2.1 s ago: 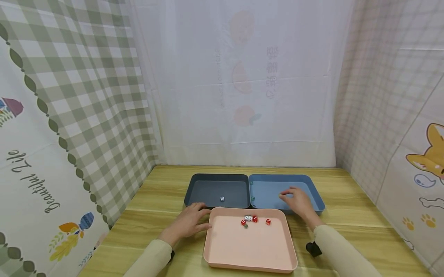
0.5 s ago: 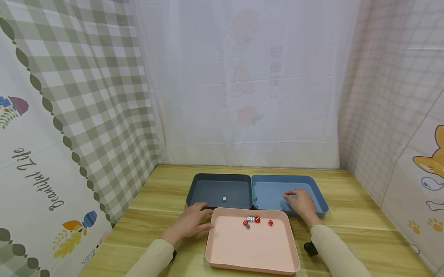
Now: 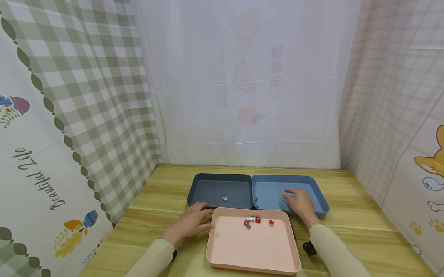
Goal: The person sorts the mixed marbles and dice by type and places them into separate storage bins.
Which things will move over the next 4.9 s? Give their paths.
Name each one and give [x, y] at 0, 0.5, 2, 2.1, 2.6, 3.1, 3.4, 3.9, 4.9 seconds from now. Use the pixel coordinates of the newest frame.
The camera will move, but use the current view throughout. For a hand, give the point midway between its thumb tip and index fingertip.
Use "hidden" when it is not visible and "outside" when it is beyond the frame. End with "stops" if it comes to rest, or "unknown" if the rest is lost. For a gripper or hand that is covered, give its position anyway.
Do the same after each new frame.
right hand: [289, 194] [290, 195] [287, 200] [287, 201] [283, 200] [262, 203] [255, 216] [252, 229] [252, 227]

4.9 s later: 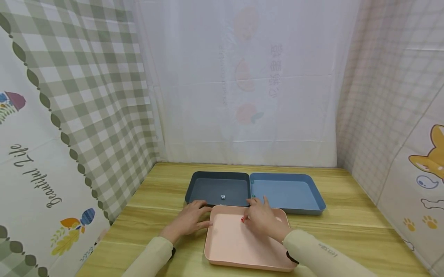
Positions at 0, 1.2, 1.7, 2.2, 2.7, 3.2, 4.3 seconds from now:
right hand: [250, 225] [277, 195] [289, 195] [287, 195] [289, 193] [287, 195] [284, 204]

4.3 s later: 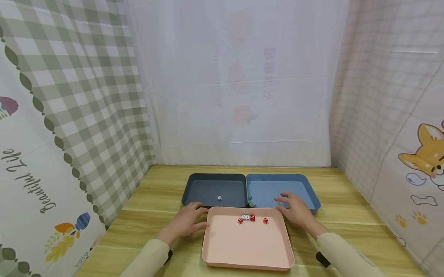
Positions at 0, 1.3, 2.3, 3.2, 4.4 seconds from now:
red die: [240, 221] [240, 221] [240, 221] [240, 221] [232, 205]
left hand: [212, 219] [232, 216] [245, 221] [244, 223] [237, 210]
right hand: [280, 204] [285, 218] stops

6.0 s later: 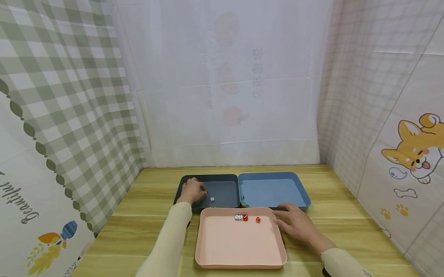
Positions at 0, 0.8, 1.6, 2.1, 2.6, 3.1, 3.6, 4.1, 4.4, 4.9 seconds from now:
red die: [258, 220] [258, 220] [258, 220] [258, 220] [258, 220] [258, 220] [258, 217] [249, 201] [241, 193] [224, 183]
left hand: [210, 195] [212, 185] [255, 196] [264, 216] [263, 222] [263, 223] [263, 220] [254, 205] [246, 196] [228, 187]

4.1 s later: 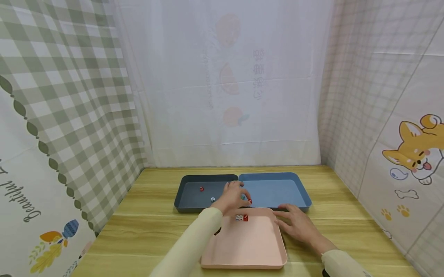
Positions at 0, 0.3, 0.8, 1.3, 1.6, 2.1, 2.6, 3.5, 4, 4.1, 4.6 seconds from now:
red die: [250, 201] [242, 193] [224, 183] [211, 183] [206, 183] [205, 187] hidden hidden hidden hidden [201, 187]
left hand: [255, 205] [246, 197] [228, 187] [215, 185] [210, 186] [209, 190] [210, 190] [212, 182] [224, 180] [227, 181] [238, 189]

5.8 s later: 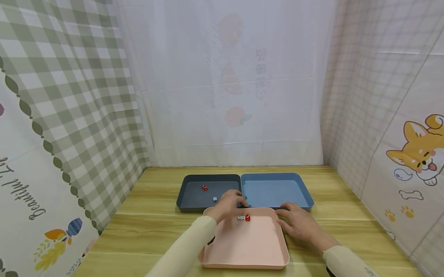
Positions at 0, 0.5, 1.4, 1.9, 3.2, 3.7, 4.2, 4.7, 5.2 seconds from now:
red die: [248, 218] [248, 218] [249, 220] [249, 221] [228, 194] [215, 188] [209, 189] hidden hidden
left hand: [252, 213] [252, 220] [254, 223] [253, 222] [232, 197] [219, 192] [213, 191] stops

